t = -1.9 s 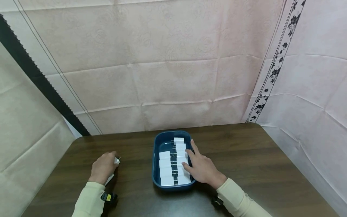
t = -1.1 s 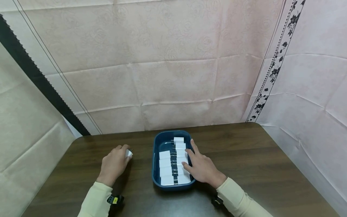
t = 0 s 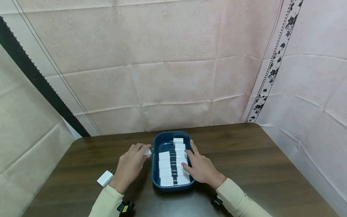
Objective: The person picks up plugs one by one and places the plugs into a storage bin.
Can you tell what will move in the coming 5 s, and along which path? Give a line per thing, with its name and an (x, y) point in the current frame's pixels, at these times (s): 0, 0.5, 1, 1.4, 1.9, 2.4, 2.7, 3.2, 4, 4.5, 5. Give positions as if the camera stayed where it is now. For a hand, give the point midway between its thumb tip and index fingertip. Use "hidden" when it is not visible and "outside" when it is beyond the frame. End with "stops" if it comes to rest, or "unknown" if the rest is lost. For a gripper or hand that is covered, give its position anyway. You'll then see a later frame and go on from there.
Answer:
white charger plug: (148, 152) (154, 153) (163, 152) (165, 151) stops
left hand: (148, 151) (155, 152) (164, 153) (166, 151) (166, 149) (166, 146) (166, 146) (166, 148) (166, 147) (164, 147) (157, 146)

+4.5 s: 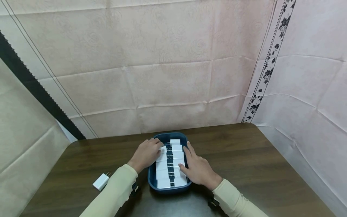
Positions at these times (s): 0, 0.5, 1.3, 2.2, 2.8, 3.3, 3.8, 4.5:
white charger plug: (101, 182) (101, 182) (101, 182) (101, 182) (103, 182) (105, 181) (108, 178) (118, 171)
left hand: (161, 148) (154, 147) (129, 155) (108, 179) (105, 182) (106, 181) (109, 177) (119, 171)

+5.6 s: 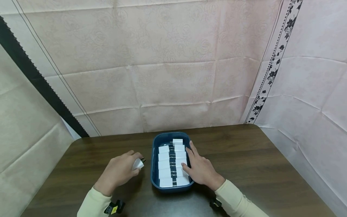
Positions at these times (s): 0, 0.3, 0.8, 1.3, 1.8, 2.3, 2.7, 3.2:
white charger plug: (138, 165) (142, 164) (152, 165) (160, 169) (164, 174) stops
left hand: (140, 165) (145, 163) (154, 164) (162, 169) (166, 175) stops

